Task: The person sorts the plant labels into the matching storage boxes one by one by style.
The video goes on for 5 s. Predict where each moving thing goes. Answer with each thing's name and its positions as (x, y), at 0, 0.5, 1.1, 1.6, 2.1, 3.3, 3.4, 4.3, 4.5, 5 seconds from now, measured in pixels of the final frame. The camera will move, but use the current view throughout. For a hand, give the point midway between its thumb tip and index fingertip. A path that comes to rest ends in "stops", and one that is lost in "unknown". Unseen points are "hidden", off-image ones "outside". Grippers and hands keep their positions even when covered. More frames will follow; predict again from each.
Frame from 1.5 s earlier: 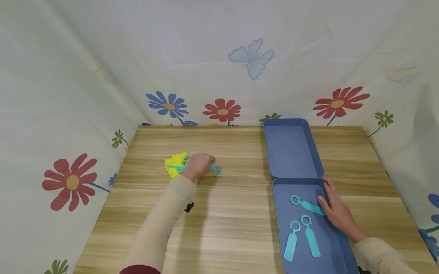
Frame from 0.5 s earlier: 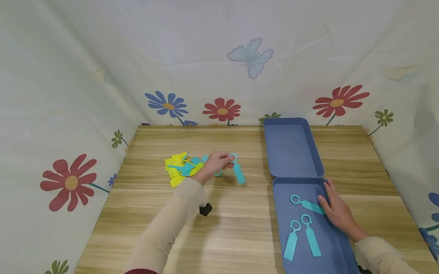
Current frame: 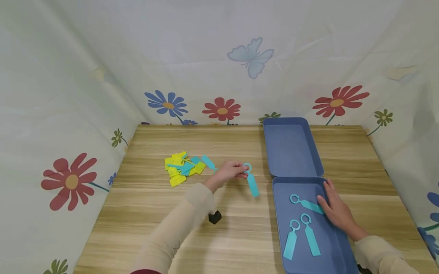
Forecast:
teal ring-top plant label: (252, 183) (263, 192) (281, 201) (293, 208) (298, 217) (299, 236) stops
left hand: (243, 169) (254, 178) (272, 185) (281, 191) (289, 199) (291, 212) (294, 210) (260, 164) (247, 161) (223, 158)

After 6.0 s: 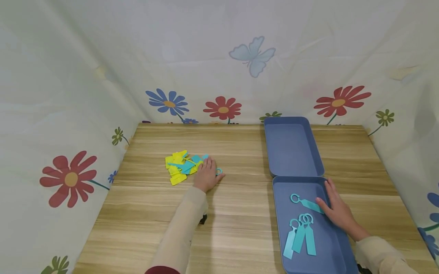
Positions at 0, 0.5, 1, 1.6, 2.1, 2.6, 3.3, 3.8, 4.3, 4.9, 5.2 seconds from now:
teal ring-top plant label: (212, 164) (212, 163) (214, 161) (223, 160) (242, 169) (269, 188) (293, 207) (290, 213) (289, 217) (287, 221) (287, 221)
left hand: (215, 165) (217, 170) (217, 165) (221, 156) (234, 158) (259, 170) (289, 186) (291, 194) (289, 198) (288, 200) (289, 187)

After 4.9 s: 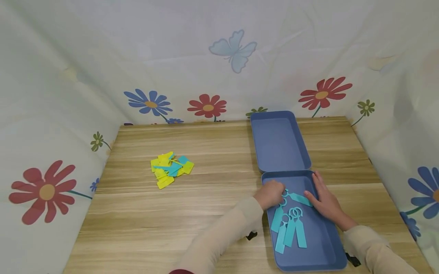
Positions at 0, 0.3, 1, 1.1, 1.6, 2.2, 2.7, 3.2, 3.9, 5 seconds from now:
yellow T-shaped plant label: (187, 167) (187, 167) (187, 167) (187, 167) (187, 167) (187, 167) (187, 168) (188, 167) (190, 165) (206, 158)
left hand: (278, 195) (278, 182) (234, 154) (226, 153) (194, 153) (182, 162) (177, 164) (178, 166) (178, 164) (197, 158)

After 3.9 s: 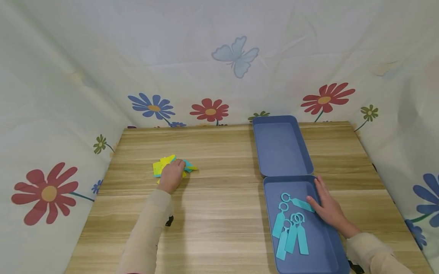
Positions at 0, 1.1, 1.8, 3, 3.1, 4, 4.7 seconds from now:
yellow T-shaped plant label: (192, 168) (208, 162) (228, 155) (274, 160) (275, 161) (272, 163) (274, 165)
left hand: (180, 167) (199, 162) (218, 157) (260, 158) (262, 158) (264, 161) (265, 171)

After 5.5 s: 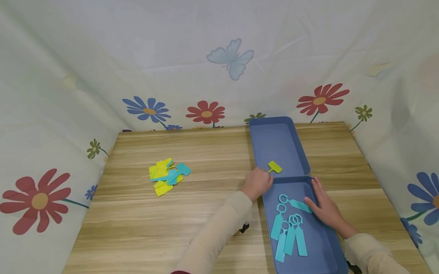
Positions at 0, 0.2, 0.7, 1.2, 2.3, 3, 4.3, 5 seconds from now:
left hand: (263, 179) (265, 180) (263, 171) (208, 152) (162, 167) (161, 169) (159, 174) (157, 177)

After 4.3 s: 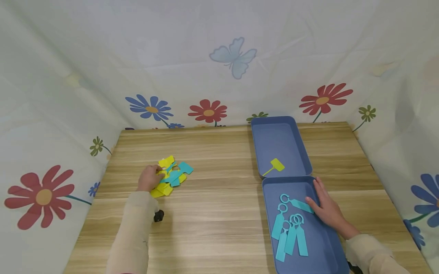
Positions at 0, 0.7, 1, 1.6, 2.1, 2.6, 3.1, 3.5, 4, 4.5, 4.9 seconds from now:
yellow T-shaped plant label: (163, 175) (164, 179) (165, 180) (161, 179) (184, 172) (199, 171) (219, 169) (234, 167) (252, 162) (265, 161) (272, 161)
left hand: (161, 172) (159, 175) (157, 176) (153, 172) (173, 168) (188, 167) (206, 166) (221, 164) (238, 161) (251, 161) (259, 161)

